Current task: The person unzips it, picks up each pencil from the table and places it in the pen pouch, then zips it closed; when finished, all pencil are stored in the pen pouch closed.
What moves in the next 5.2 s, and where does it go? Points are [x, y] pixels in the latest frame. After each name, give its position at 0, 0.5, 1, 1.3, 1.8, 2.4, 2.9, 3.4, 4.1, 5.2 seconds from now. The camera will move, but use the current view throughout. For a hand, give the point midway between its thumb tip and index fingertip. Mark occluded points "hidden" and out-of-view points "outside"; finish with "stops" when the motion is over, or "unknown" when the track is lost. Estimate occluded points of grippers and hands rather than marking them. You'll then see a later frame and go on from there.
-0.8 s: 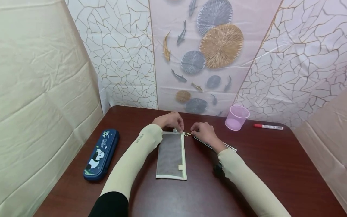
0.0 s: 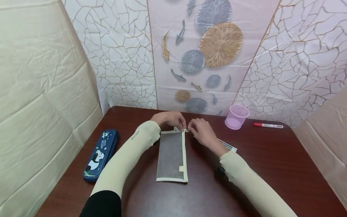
mesh zipper pen pouch: [172, 156] [176, 158] [176, 154] [175, 148] [175, 146] [179, 149] [183, 155] [181, 151] [179, 163] [178, 155]
left hand: [187, 130] [187, 128] [185, 124] [182, 119] [183, 117] [188, 119] [194, 123] [192, 144] [193, 151] [167, 143]
right hand: [193, 128] [193, 134] [198, 151] [201, 161] [202, 162] [199, 148] [198, 147] [197, 145] [193, 151] [199, 155]

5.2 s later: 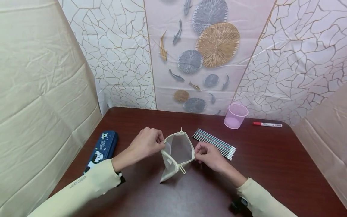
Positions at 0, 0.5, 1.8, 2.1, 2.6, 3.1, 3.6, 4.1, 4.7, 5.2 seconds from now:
mesh zipper pen pouch: [177, 155] [176, 159] [173, 168] [172, 167] [172, 167] [172, 167] [173, 166] [173, 166] [174, 165] [176, 164]
pink striped pencil: [217, 139] [217, 139] [217, 139] [217, 139] [218, 137] [219, 137] [218, 130] [206, 134] [191, 145] [184, 156]
left hand: [166, 143] [166, 148] [178, 151] [177, 151] [177, 151] [177, 150] [177, 150] [178, 150] [181, 149] [183, 149]
right hand: [198, 155] [197, 153] [219, 134] [218, 135] [218, 135] [218, 135] [217, 129] [206, 126] [194, 138] [187, 148]

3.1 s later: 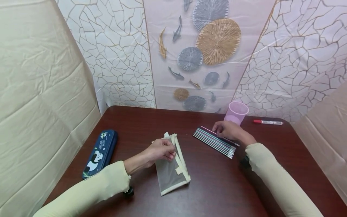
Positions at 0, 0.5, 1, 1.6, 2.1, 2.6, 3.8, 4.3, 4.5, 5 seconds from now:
pink striped pencil: [220, 136] [218, 129] [207, 133] [191, 145] [184, 156] [183, 158] hidden hidden hidden hidden
left hand: [177, 150] [178, 149] [178, 149] [181, 148] [183, 148] [184, 147] [180, 146] stops
right hand: [219, 134] [217, 127] [207, 125] [195, 137] [188, 147] [185, 148] [219, 126] [217, 133] stops

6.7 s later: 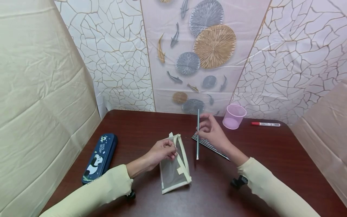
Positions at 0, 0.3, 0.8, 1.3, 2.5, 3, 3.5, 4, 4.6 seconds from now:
teal striped pencil: [198, 134] [189, 141] [183, 153] [181, 157] hidden hidden hidden hidden hidden
right hand: [201, 125] [193, 132] [187, 143] [185, 144] [215, 128] [218, 136] [216, 139] [217, 138] [216, 135]

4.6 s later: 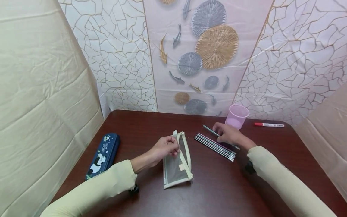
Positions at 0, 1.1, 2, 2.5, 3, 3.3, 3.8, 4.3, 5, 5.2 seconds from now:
green striped pencil: [221, 137] [192, 143] [184, 156] hidden hidden hidden hidden hidden hidden hidden
right hand: [218, 136] [195, 138] [188, 148] [199, 139] [214, 127] [220, 126] [220, 135] [218, 139] stops

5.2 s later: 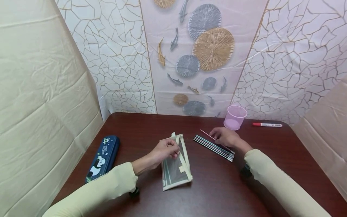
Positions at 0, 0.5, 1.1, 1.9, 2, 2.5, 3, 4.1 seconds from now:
pink striped pencil: [217, 141] [216, 137] [207, 125] [188, 146] [187, 148] [182, 156] [180, 159] hidden
right hand: [216, 138] [214, 134] [209, 120] [191, 143] [190, 145] [185, 149] [184, 151] [213, 129]

